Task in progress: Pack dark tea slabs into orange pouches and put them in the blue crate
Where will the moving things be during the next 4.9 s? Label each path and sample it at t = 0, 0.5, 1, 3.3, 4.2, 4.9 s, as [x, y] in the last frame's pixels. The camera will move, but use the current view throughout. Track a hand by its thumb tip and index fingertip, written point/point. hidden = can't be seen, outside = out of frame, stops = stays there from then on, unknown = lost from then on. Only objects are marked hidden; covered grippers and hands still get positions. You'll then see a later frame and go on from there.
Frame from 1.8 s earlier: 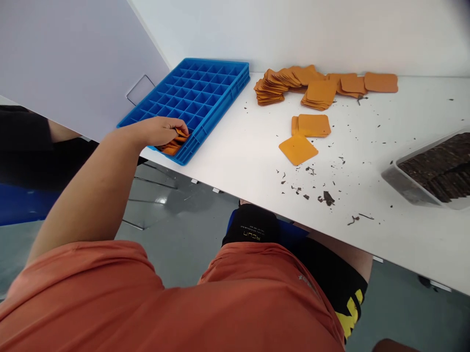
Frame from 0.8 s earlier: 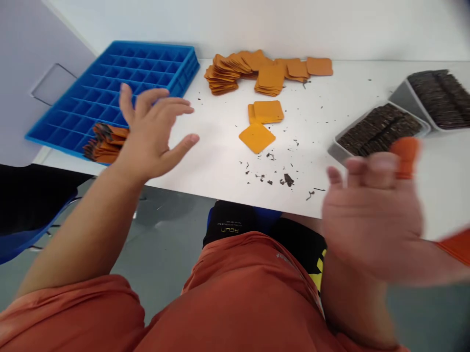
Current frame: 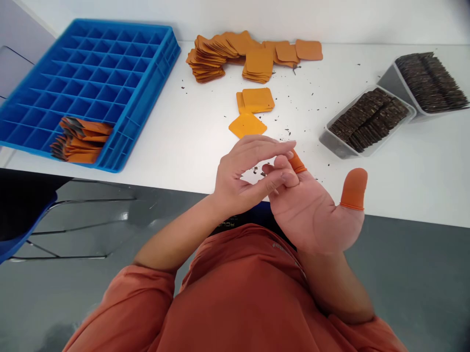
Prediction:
left hand: [294, 177]/[304, 150] [287, 198]/[300, 182] [285, 209]/[293, 187] unknown
right hand: [375, 172]/[294, 151] [377, 187]/[290, 158] [414, 204]/[303, 159] outside/[339, 222] [408, 214]/[295, 222] [348, 192]/[284, 173]

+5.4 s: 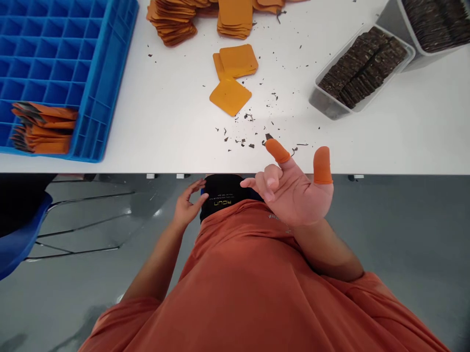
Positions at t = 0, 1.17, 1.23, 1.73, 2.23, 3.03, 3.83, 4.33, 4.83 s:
orange pouch: [231, 97] [231, 97] [231, 97] [231, 97] [231, 97] [231, 97] [231, 97] [231, 94] [214, 67]
left hand: [208, 194]/[201, 180] [213, 197]/[221, 184] [197, 187]/[197, 172] [217, 153]/[179, 102] [204, 53]/[201, 43] [193, 43]/[190, 32] [184, 38]/[185, 47] [240, 112]/[221, 68] [208, 45]/[206, 59]
right hand: [340, 148]/[267, 145] [295, 207]/[240, 178] [328, 196]/[253, 172] unknown

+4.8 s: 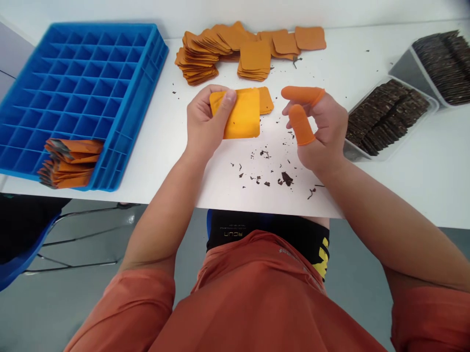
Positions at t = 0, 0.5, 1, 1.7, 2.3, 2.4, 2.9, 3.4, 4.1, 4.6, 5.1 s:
orange pouch: [239, 113] [254, 113] [259, 123] [260, 135] [275, 137] [279, 135] [282, 133] [286, 130] [274, 144] [259, 131] [256, 123]
left hand: [236, 96]/[230, 102] [239, 104]/[239, 110] [277, 144]/[262, 90] [280, 134]/[268, 127] [284, 175]/[274, 106] [284, 178]/[276, 107] [288, 163]/[278, 119] [271, 149]/[269, 131] [286, 156]/[296, 114] [272, 139]/[275, 112] [271, 136]/[263, 109]
right hand: [292, 110]/[279, 98] [265, 126]/[266, 120] [264, 120]/[282, 130] [259, 136]/[268, 140] [273, 141]/[292, 142] [273, 138]/[297, 141] [271, 133]/[300, 142] [269, 134]/[293, 134] [265, 143]/[273, 144] [285, 107]/[284, 115] [368, 132]/[381, 75]

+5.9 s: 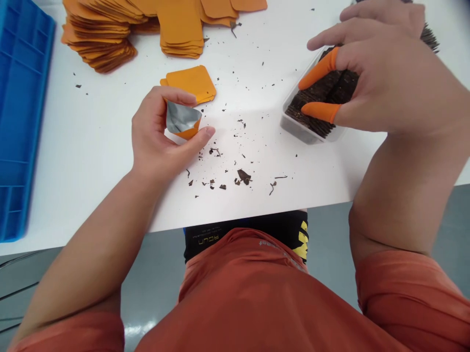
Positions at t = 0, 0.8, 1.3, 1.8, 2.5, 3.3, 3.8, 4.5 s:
orange pouch: [184, 121] [190, 118] [201, 120] [206, 124] [211, 134] [217, 127] [221, 148] [44, 122]
dark tea slab: [308, 111] [262, 111] [212, 110] [224, 114] [222, 130] [226, 129] hidden hidden
left hand: [215, 137]/[196, 104] [220, 129]/[200, 100] [234, 133]/[202, 105] [233, 137]/[205, 110] [239, 146]/[217, 115] [241, 140]/[215, 114] [231, 147]/[231, 140] [33, 144]/[30, 123]

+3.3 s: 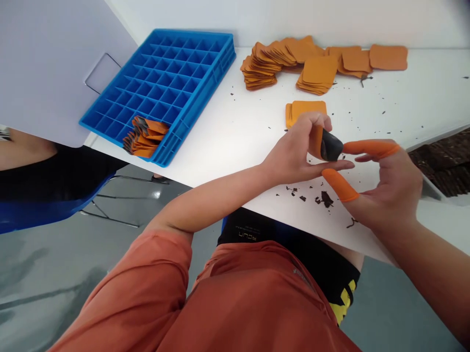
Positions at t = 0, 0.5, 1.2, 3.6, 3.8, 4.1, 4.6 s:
orange pouch: [325, 145] [322, 161] [223, 106] hidden hidden hidden hidden
left hand: [342, 162]/[331, 134] [334, 164]/[332, 159] [222, 117]/[211, 104] unknown
right hand: [328, 173]/[342, 149] [346, 166]/[343, 162] [342, 166]/[339, 160] [400, 139]/[389, 131] [422, 128]/[414, 120] outside [440, 147]/[443, 140]

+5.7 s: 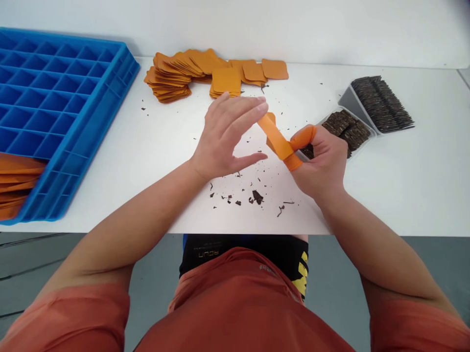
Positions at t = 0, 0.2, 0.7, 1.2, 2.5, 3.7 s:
orange pouch: [275, 136] [271, 142] [259, 151] [268, 146] [255, 147] [254, 143]
dark tea slab: hidden hidden hidden hidden [316, 154] [329, 109]
left hand: [268, 160]/[270, 114] [282, 165]/[287, 136] [279, 165]/[270, 143] [286, 167]/[274, 139] [274, 160]/[257, 140] [272, 159]/[256, 138]
right hand: [270, 146]/[289, 154] [257, 160]/[290, 168] [264, 154]/[282, 165] [260, 157]/[283, 166] [297, 145]/[311, 139] [348, 110]/[338, 115]

